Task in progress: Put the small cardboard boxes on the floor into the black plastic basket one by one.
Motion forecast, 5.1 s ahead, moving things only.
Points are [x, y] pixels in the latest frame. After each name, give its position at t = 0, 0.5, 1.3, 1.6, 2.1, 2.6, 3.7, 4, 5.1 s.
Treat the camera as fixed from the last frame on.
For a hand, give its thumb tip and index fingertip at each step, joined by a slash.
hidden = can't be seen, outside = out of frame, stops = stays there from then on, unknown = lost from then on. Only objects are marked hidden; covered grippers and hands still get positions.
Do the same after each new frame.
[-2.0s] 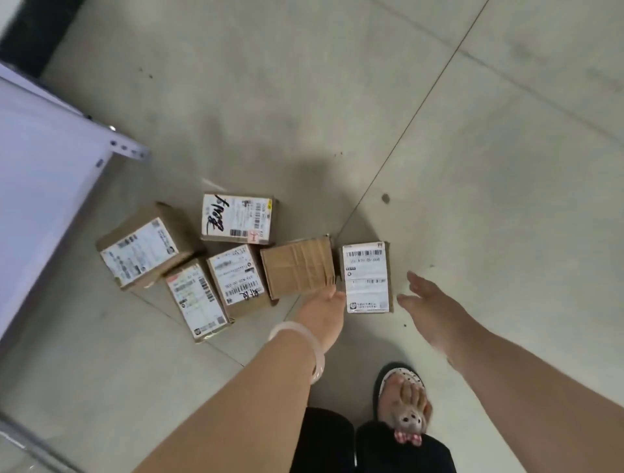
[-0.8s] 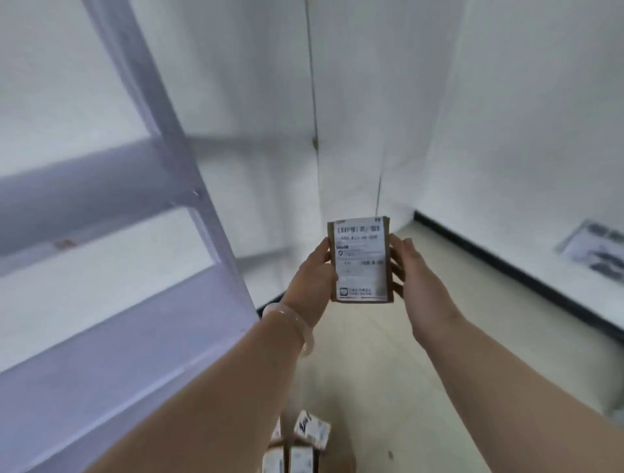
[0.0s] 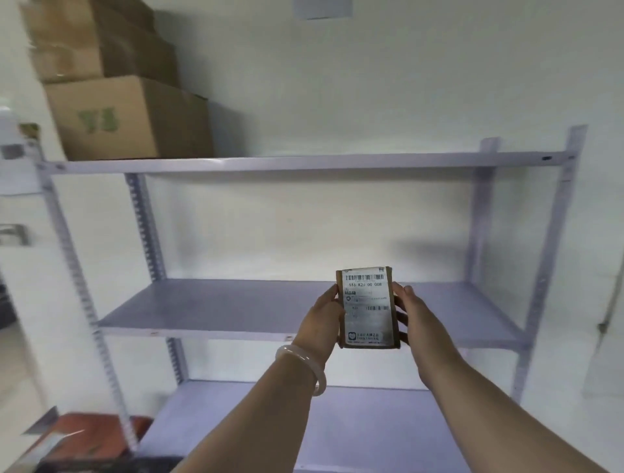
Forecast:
small cardboard box with large white label: [368, 307] [170, 336] [82, 352] [64, 382] [71, 445] outside outside outside hidden
left hand: [340, 315]/[364, 293] [151, 343]/[168, 323] [61, 360]/[70, 343] [46, 383]/[65, 367] [62, 447]/[80, 432] outside outside outside [139, 392]/[162, 393]
right hand: [401, 284]/[376, 287] [200, 311]/[173, 317] [111, 325]/[98, 334] [88, 356]/[85, 363] [95, 418]/[91, 426] outside outside outside [164, 413]/[188, 424]

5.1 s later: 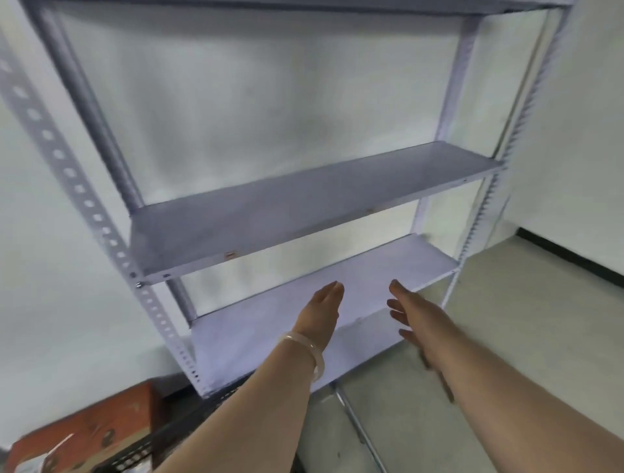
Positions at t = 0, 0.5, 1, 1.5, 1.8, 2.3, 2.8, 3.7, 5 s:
small cardboard box with bold handwritten 5686: hidden [506, 388] [506, 388] [506, 388] [506, 388] [506, 388] [504, 388] [534, 286] [518, 206]
right hand: [391, 282]/[387, 290] outside/[622, 297] outside/[614, 278] outside [621, 276]/[614, 281] [540, 350]/[539, 350] [513, 384]/[505, 372] [560, 283]/[549, 285] [536, 173]/[513, 182]

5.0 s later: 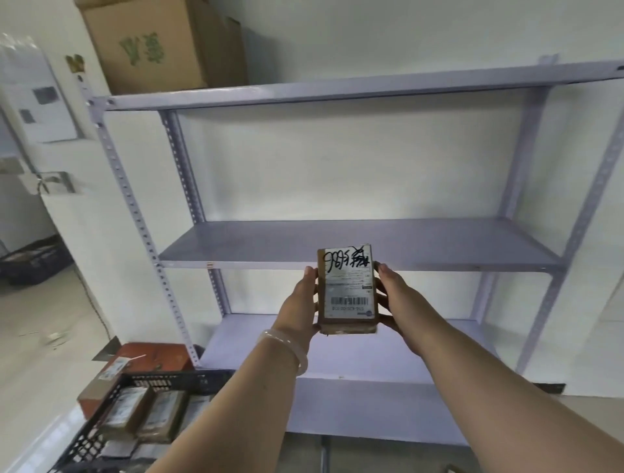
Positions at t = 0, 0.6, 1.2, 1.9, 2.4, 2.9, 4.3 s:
small cardboard box with bold handwritten 5686: [347, 289] [110, 310] [133, 316] [126, 401] [110, 417] [111, 432] [110, 449]
left hand: [310, 267]/[332, 272] [64, 297]/[91, 297] [102, 303]/[123, 311] [110, 386]/[121, 393] [104, 415]/[92, 407] [104, 430]/[94, 431] [101, 441]/[96, 434]
right hand: [382, 263]/[362, 266] [129, 285]/[134, 286] [149, 293]/[150, 302] [137, 382]/[147, 384] [117, 406]/[120, 396] [122, 415]/[139, 414] [122, 441]/[139, 433]

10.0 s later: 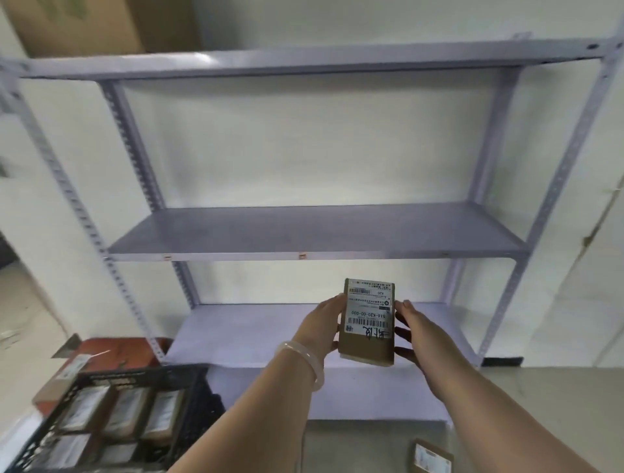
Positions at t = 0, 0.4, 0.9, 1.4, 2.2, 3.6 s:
small cardboard box with short label and handwritten characters: [368, 322] [200, 336] [122, 398] [119, 414] [117, 449] [112, 454]
left hand: [343, 296]/[358, 302] [168, 316]/[187, 318] [101, 381]/[117, 384] [101, 410]/[104, 399] [82, 456]/[79, 459] [81, 442]/[89, 438]
right hand: [404, 300]/[386, 302] [227, 308]/[210, 317] [130, 368]/[117, 387] [125, 385]/[132, 389] [134, 427]/[136, 417] [136, 436]/[142, 431]

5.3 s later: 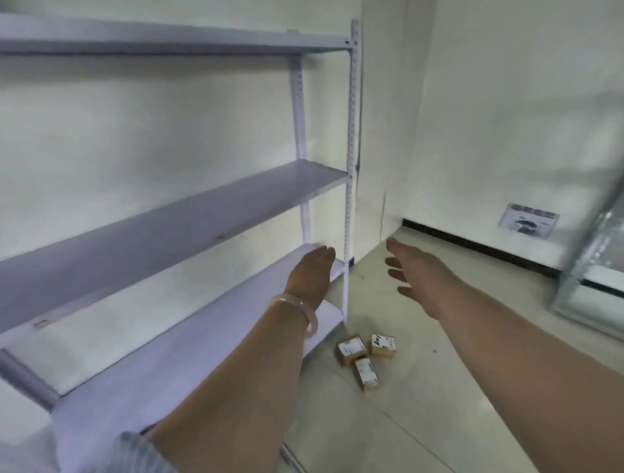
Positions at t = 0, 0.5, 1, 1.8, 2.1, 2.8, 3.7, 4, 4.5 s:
small cardboard box with red-cornered label: [366, 374] [366, 374] [366, 374] [366, 374] [366, 374] [367, 373] [373, 287] [373, 232] [348, 197]
right hand: [385, 238]/[383, 248] [437, 274]/[433, 285] [392, 237]/[392, 248] [382, 293]/[382, 298] [375, 338]/[376, 342] [369, 359]/[367, 361] [380, 276]/[378, 273] [385, 220]/[377, 219] [356, 179]/[353, 177]

